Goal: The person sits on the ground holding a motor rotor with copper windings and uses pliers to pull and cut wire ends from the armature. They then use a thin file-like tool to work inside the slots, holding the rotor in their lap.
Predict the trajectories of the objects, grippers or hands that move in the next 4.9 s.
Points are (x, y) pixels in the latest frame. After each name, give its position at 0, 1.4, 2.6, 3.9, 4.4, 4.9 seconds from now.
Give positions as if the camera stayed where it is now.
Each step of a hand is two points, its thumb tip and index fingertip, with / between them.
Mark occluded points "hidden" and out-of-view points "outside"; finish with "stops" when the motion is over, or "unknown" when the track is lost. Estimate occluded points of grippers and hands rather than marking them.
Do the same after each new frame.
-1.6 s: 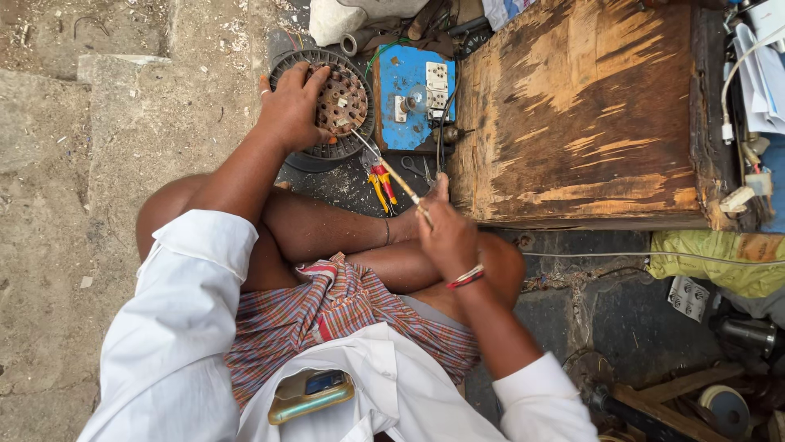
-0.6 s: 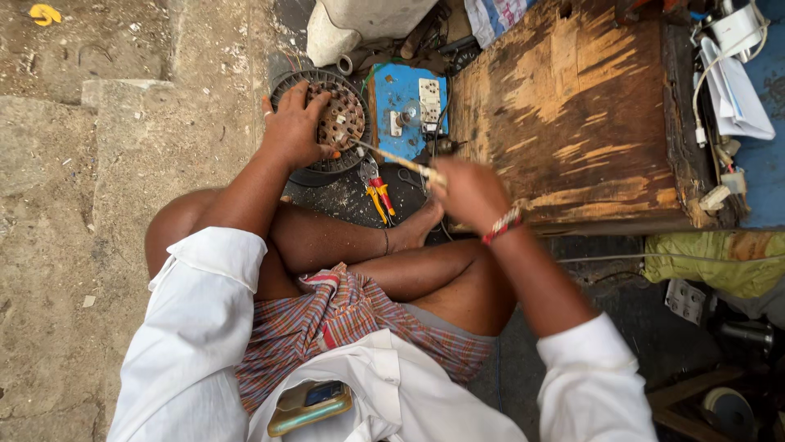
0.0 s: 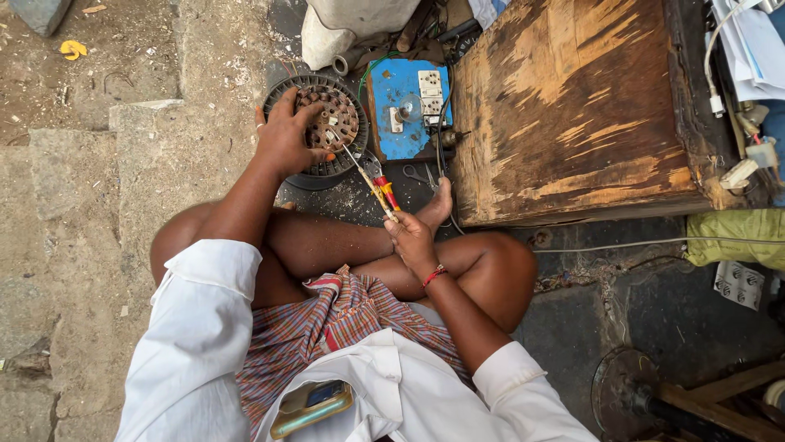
rusty slotted motor rotor with shaft: (328, 119) (314, 117) (308, 100) (314, 102) (313, 106) (322, 124)
thin screwdriver-like tool with yellowish handle: (365, 178) (336, 81) (331, 62) (340, 76) (340, 74) (359, 101)
left hand: (332, 162)/(322, 103) (331, 141)/(325, 130) (349, 122)/(340, 112) (350, 138)/(346, 120) (349, 137)/(342, 124) (300, 119)/(282, 104)
right hand: (385, 219)/(381, 213) (334, 120)/(354, 115) (340, 98)/(350, 109) (345, 109)/(356, 104) (348, 113)/(355, 106) (374, 140)/(376, 136)

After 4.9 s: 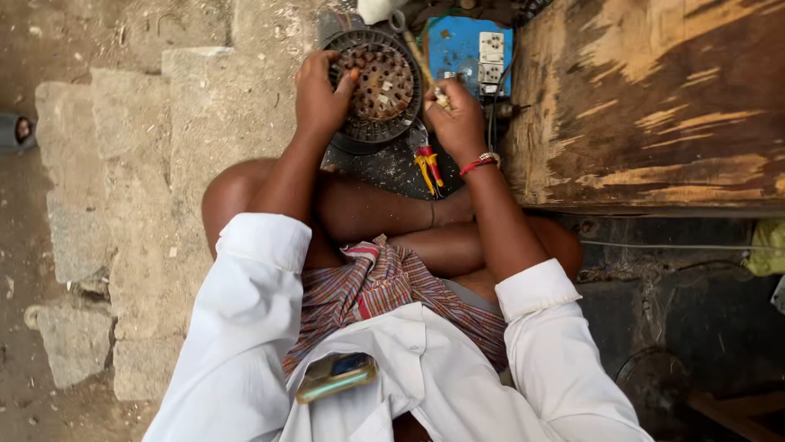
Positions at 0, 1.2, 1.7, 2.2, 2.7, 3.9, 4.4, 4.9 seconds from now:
rusty slotted motor rotor with shaft: (375, 82) (379, 81) (378, 75) (380, 74) (378, 76) (374, 76) (358, 62) (357, 88)
thin screwdriver-like tool with yellowish handle: (418, 59) (349, 96) (350, 88) (350, 79) (342, 75) (453, 105) (425, 113) (425, 76)
left hand: (354, 75)/(335, 57) (388, 131)/(364, 48) (390, 130)/(366, 47) (391, 134)/(369, 45) (392, 130)/(367, 45) (380, 129)/(384, 43) (373, 101)/(358, 20) (333, 90)/(351, 55)
right hand: (429, 104)/(431, 99) (393, 115)/(400, 107) (393, 113)/(398, 104) (390, 108)/(402, 101) (381, 107)/(395, 105) (448, 155)/(448, 154) (430, 158)/(426, 156) (408, 141)/(406, 131)

